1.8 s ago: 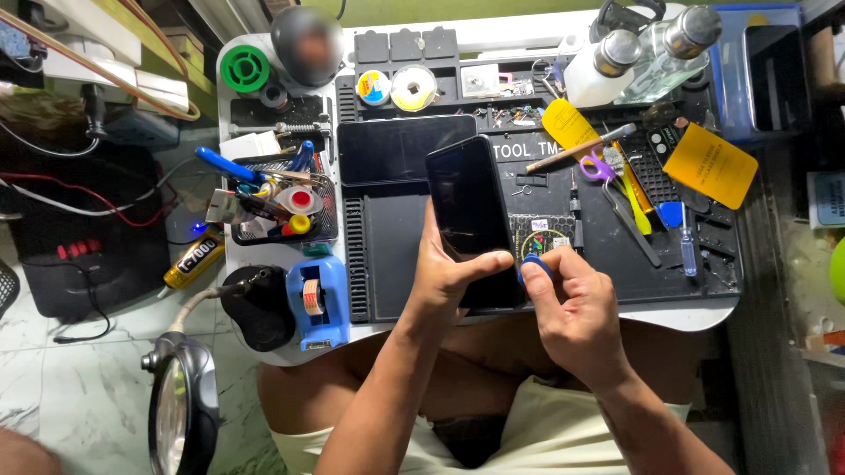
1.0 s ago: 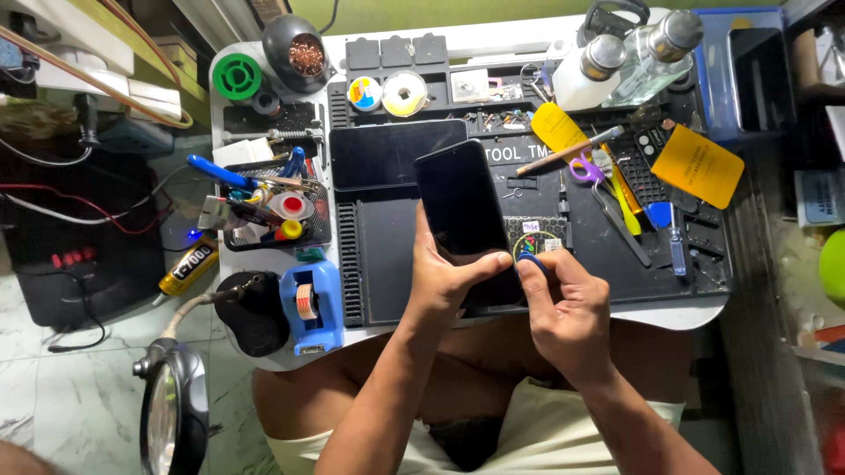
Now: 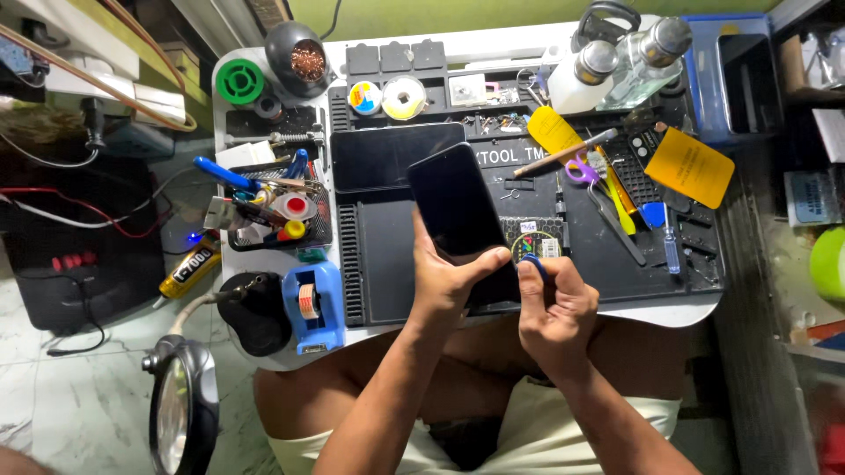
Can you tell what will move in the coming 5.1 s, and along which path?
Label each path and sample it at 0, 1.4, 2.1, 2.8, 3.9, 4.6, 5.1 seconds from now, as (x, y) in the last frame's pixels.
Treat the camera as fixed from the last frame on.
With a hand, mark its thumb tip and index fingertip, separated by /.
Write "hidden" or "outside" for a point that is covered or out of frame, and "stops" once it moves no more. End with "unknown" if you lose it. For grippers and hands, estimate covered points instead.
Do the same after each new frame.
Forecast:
blue pry pick: (532, 264) (533, 260) (531, 256) (515, 268) stops
left hand: (512, 250)/(447, 187) (506, 244)/(443, 191) (512, 247)/(460, 195) (488, 254)/(450, 197) (489, 261)/(477, 230) stops
right hand: (529, 264)/(525, 281) (531, 261)/(527, 278) (530, 258)/(521, 280) (515, 276)/(525, 258) (522, 260)/(513, 278) stops

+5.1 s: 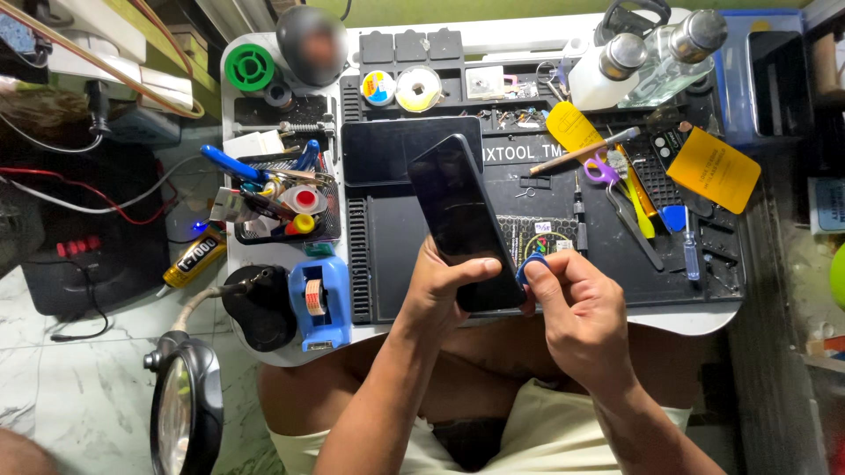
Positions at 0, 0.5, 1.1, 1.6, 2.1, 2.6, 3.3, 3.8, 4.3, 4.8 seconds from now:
black smartphone: (466, 222) (467, 222) (477, 222) (478, 219) (481, 220) (485, 221) (470, 217) (469, 223) (482, 225) (494, 213)
blue pry pick: (531, 267) (543, 267) (554, 268) (551, 258) (551, 252) (558, 270) (568, 260) (553, 279) (568, 284) (597, 248)
left hand: (510, 263)/(494, 231) (515, 261)/(496, 236) (535, 257)/(504, 229) (536, 250)/(507, 228) (537, 254)/(504, 232) (536, 254)/(504, 232) (506, 236)/(474, 215) (488, 243)/(491, 231) (493, 258)/(496, 227) (504, 260)/(500, 226)
right hand: (534, 265)/(525, 286) (543, 267)/(535, 286) (552, 268)/(547, 287) (554, 258)/(547, 275) (545, 253)/(541, 273) (551, 270)/(546, 292) (547, 257)/(546, 270) (545, 287)/(563, 290) (557, 289)/(570, 291) (588, 255)/(583, 245)

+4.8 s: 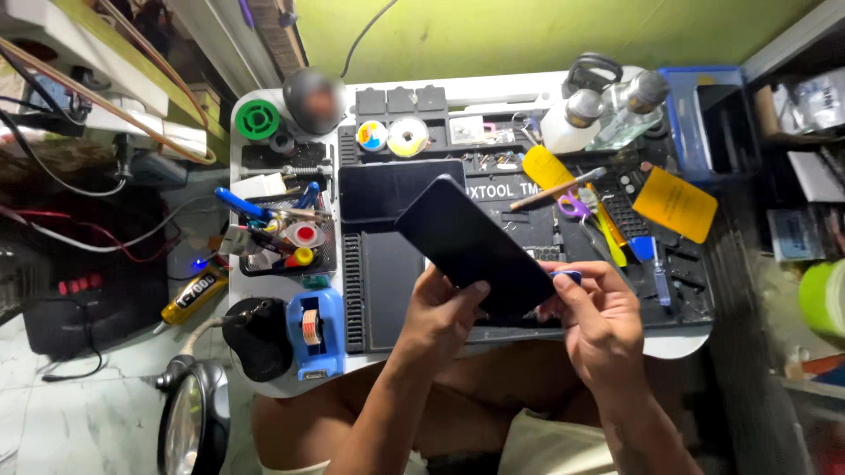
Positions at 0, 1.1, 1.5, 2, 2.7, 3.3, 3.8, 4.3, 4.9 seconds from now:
black smartphone: (475, 245) (508, 258) (500, 264) (506, 261) (495, 261) (478, 253) (473, 248) (478, 248) (484, 253)
blue pry pick: (568, 276) (569, 287) (541, 277) (538, 276) (561, 269) (538, 288) (519, 303) hidden hidden
left hand: (485, 288)/(481, 258) (497, 260)/(517, 210) (487, 264)/(495, 219) (497, 271)/(496, 225) (509, 291)/(488, 213) (502, 284)/(458, 199) (502, 285)/(447, 190) (506, 287)/(453, 192) (512, 287)/(458, 195)
right hand: (560, 282)/(555, 274) (563, 293)/(560, 281) (540, 284)/(535, 269) (534, 285)/(529, 270) (554, 272)/(554, 259) (517, 310)/(510, 311) (510, 322)/(503, 311) (519, 327)/(512, 311) (523, 326)/(517, 311)

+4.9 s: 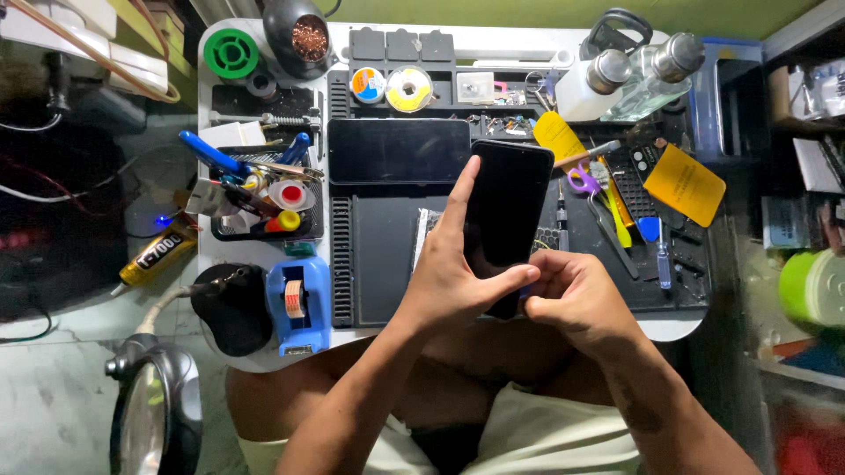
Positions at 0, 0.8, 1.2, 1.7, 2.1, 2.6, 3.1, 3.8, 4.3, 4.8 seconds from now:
black smartphone: (502, 227) (486, 221) (476, 212) (474, 208) (478, 208) (478, 209) (474, 200) (457, 215) (466, 211) (466, 212)
blue pry pick: hidden (521, 272) (534, 267) (525, 268) (529, 267) (533, 264) stops
blue pry pick: (648, 228) (648, 228) (648, 228) (648, 228) (648, 228) (648, 228) (648, 228) (648, 228) (648, 228) (669, 221)
left hand: (531, 267)/(476, 158) (512, 251)/(453, 163) (500, 240)/(436, 174) (505, 243)/(475, 176) (509, 251)/(459, 160) (513, 257)/(452, 162) (509, 247)/(438, 153) (502, 240)/(406, 176) (503, 242)/(419, 168) (504, 244)/(419, 168)
right hand: (529, 305)/(525, 290) (506, 288)/(508, 270) (531, 269)/(534, 246) (532, 265)/(541, 264) (541, 257)/(538, 268) (539, 254)/(538, 270) (538, 251)/(534, 270) (524, 253)/(527, 249) (677, 230)/(681, 209) (661, 237)/(669, 224)

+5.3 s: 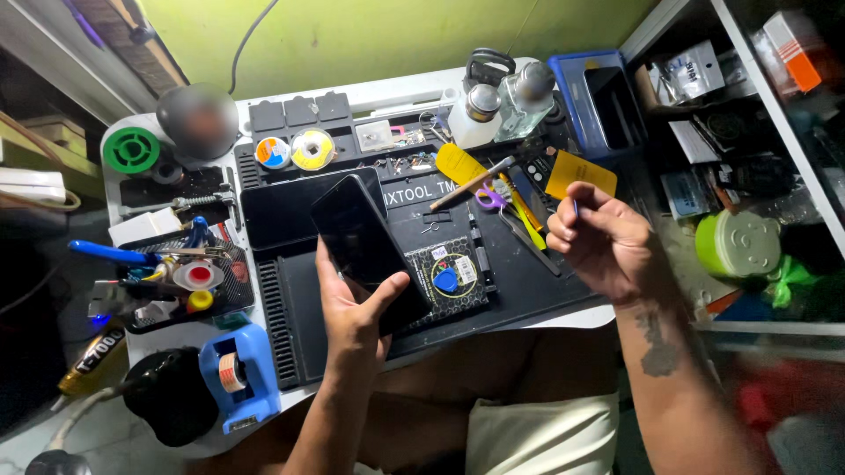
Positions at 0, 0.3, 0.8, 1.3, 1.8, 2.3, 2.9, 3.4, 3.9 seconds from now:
blue pry pick: (446, 280) (446, 280) (441, 279) (481, 236) stops
blue pry pick: (576, 208) (564, 219) (524, 241) (483, 262) (443, 283) (437, 290) (437, 293) (439, 289) (447, 289)
left hand: (404, 274)/(320, 221) (405, 272)/(321, 217) (399, 274)/(324, 215) (391, 280)/(319, 213) (408, 290)/(371, 238) (407, 291)/(358, 245) (413, 295)/(364, 243) (416, 288)/(360, 242) (415, 275)/(366, 247)
right hand: (582, 212)/(569, 188) (573, 224)/(556, 195) (451, 287)/(444, 264) (503, 229)/(507, 226) (442, 291)/(438, 279) (433, 287)/(433, 293) (435, 287)/(432, 302) stops

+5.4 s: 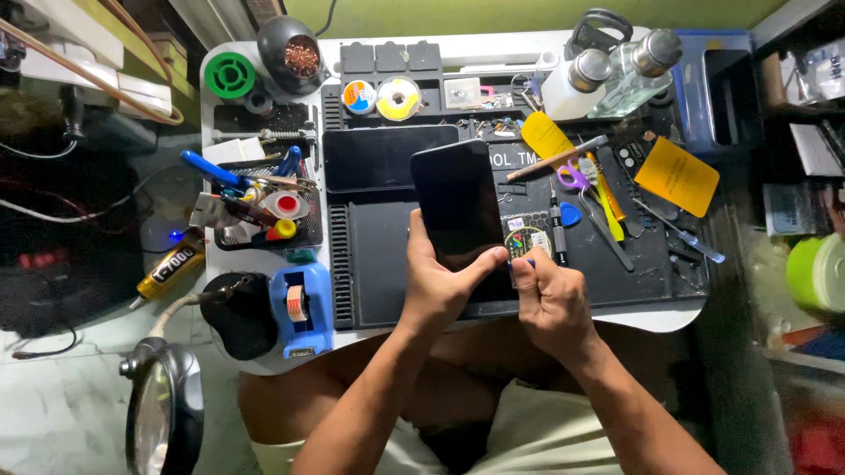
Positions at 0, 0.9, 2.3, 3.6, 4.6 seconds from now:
black smartphone: (461, 219) (467, 220) (457, 219) (465, 220) (468, 242)
blue pry pick: (520, 267) (524, 254) (515, 257) (514, 188) (538, 223)
left hand: (500, 245)/(454, 211) (506, 249)/(461, 211) (491, 241)/(454, 219) (504, 259)/(457, 213) (486, 238)/(470, 204)
right hand: (525, 256)/(524, 289) (521, 249)/(524, 286) (518, 253)/(519, 278) (502, 186)/(512, 223) (524, 235)/(521, 225)

